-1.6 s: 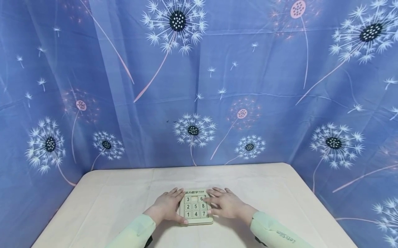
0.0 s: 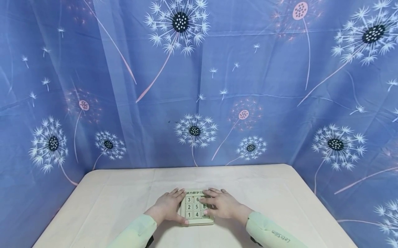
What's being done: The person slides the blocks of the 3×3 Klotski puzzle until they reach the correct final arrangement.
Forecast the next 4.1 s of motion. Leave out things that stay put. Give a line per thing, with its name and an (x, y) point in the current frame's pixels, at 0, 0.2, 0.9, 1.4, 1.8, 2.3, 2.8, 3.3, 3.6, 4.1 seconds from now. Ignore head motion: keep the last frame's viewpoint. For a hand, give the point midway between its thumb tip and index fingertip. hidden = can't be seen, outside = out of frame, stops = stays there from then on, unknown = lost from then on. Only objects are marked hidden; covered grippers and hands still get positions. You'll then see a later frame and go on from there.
right hand: (203, 206) (202, 206) (202, 206) (201, 206) (204, 207) (209, 209) (210, 215) stops

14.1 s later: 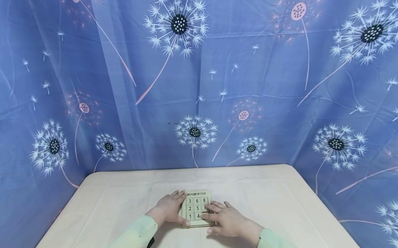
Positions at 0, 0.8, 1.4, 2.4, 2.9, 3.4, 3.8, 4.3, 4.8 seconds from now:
right hand: (205, 224) (208, 224) (209, 223) (213, 224) (213, 224) (208, 219) (201, 220) (196, 224) (196, 225)

